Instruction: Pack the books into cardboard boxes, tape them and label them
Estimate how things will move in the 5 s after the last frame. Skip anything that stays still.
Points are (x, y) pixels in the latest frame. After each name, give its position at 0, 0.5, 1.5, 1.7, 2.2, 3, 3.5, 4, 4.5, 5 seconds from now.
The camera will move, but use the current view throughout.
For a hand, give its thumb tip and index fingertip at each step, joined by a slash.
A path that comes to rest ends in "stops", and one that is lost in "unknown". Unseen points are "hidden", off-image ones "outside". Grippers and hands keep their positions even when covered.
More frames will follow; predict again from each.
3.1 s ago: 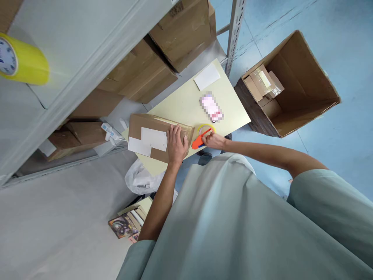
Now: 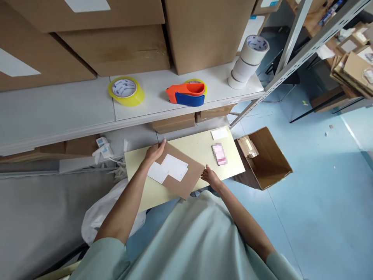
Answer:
small taped cardboard box: (176, 170) (176, 160) (178, 175) (178, 174) (180, 175) (185, 157) (182, 161) stops
left hand: (165, 139)/(164, 149) (145, 157)/(148, 165) (167, 187)/(156, 177) (164, 187)/(156, 176) (162, 177)/(165, 178) (165, 182)/(163, 176) (159, 179)/(156, 175) (216, 142)/(214, 135) (216, 140)/(212, 132) (217, 139)/(212, 132)
right hand: (206, 165)/(199, 169) (212, 160)/(206, 158) (197, 164)/(206, 163) (198, 164)/(207, 162) (200, 164)/(205, 164) (209, 167)/(207, 164) (219, 165)/(214, 160) (229, 138)/(228, 136) (224, 137)/(223, 135) (225, 137)/(223, 136)

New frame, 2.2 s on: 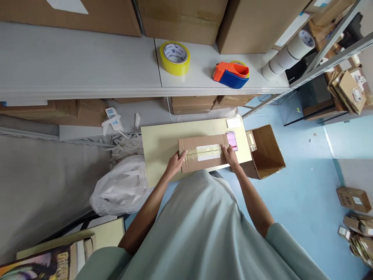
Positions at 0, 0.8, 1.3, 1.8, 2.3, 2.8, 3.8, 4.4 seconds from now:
small taped cardboard box: (203, 152) (207, 137) (205, 140) stops
white shipping label: (234, 122) (234, 122) (234, 122) (234, 122) (231, 122) (232, 122) (246, 118) (246, 122)
left hand: (186, 151)/(186, 154) (186, 158)/(184, 152) (185, 152)/(180, 149) (233, 128)/(231, 122) (230, 128)/(226, 120) (230, 127)/(227, 120) (237, 125)/(237, 120) (235, 127)/(237, 121)
right hand: (222, 144)/(223, 147) (227, 149)/(225, 147) (233, 150)/(229, 146) (242, 127)/(240, 126) (236, 126)/(234, 125) (237, 126)/(235, 126) (253, 118)/(249, 119) (251, 122)/(248, 126)

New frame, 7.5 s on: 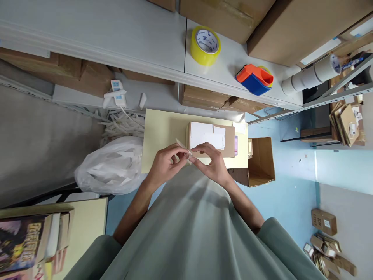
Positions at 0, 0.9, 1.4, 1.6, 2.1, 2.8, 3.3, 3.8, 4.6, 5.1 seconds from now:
white shipping label: (188, 152) (193, 147) (209, 145) (214, 145) (226, 142) (238, 142) (233, 145) (232, 148) (227, 151) (220, 146)
label backing paper: (183, 148) (179, 148) (120, 130) hidden hidden hidden hidden hidden hidden hidden
left hand: (188, 156)/(190, 157) (170, 154)/(172, 154) (115, 128)/(108, 125) unknown
right hand: (190, 157)/(189, 152) (205, 149)/(205, 152) (215, 148)/(215, 150) (217, 149)/(216, 152) (230, 146)/(227, 149) (235, 154)/(231, 153) (242, 149)/(238, 152) (239, 151)/(235, 154) (237, 154)/(235, 156) (230, 147)/(230, 151)

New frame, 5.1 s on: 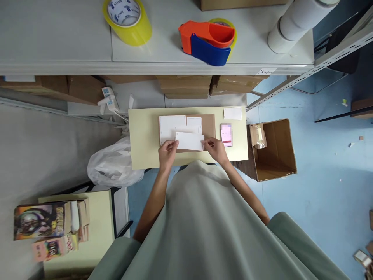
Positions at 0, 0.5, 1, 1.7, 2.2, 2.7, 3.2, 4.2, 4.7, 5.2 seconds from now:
small taped cardboard box: (187, 132) (187, 132) (187, 132) (187, 132) (187, 132) (187, 132) (187, 132) (189, 135) (202, 162) (239, 193)
white shipping label: (189, 141) (188, 134) (188, 134) (185, 134) (184, 136) (185, 136) (186, 135) (191, 137) (204, 164) (234, 183)
left hand: (178, 140)/(176, 143) (176, 133)/(176, 136) (176, 133)/(176, 136) (177, 133)/(177, 137) (177, 134)/(177, 137) (176, 138)/(175, 140) (177, 139)/(172, 139) (177, 142)/(165, 143) unknown
right hand: (203, 140)/(205, 146) (201, 131)/(202, 135) (202, 131)/(202, 134) (189, 136)/(191, 138) (178, 127)/(182, 132) (179, 134)/(182, 134) (182, 135)/(187, 141) (207, 140)/(213, 130) (223, 164)/(222, 158) (267, 187)/(258, 178)

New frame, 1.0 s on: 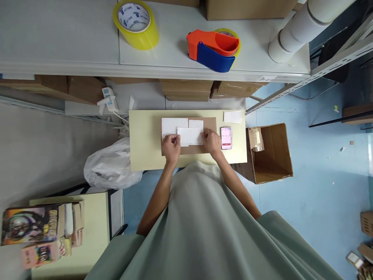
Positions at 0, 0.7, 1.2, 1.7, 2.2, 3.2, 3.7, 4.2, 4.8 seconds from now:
small taped cardboard box: (189, 136) (189, 136) (189, 136) (189, 136) (189, 136) (191, 137) (202, 164) (240, 196) (303, 176)
white shipping label: (190, 136) (186, 136) (186, 138) (186, 138) (188, 138) (192, 139) (205, 166) (234, 185) (298, 165)
left hand: (178, 135)/(178, 138) (178, 135)/(178, 139) (178, 136)/(179, 139) (178, 140)/(176, 142) (178, 141)/(174, 141) (179, 144)/(166, 144) unknown
right hand: (203, 134)/(204, 137) (190, 138)/(193, 140) (180, 129)/(184, 134) (181, 136)/(184, 136) (184, 137)/(188, 143) (208, 143)/(214, 132) (223, 166)/(223, 161) (266, 189)/(257, 180) (319, 175)/(315, 182)

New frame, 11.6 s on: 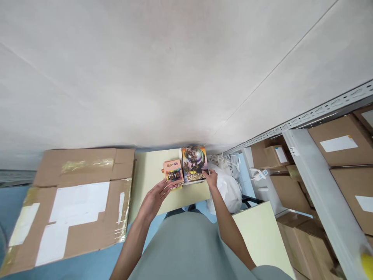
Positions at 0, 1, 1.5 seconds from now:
book with dark illustrated cover: (195, 163) (233, 200) outside
left hand: (164, 183)/(167, 180) (217, 197)/(216, 187) (275, 271)/(270, 264)
right hand: (203, 171)/(206, 171) (241, 204)/(242, 204) outside

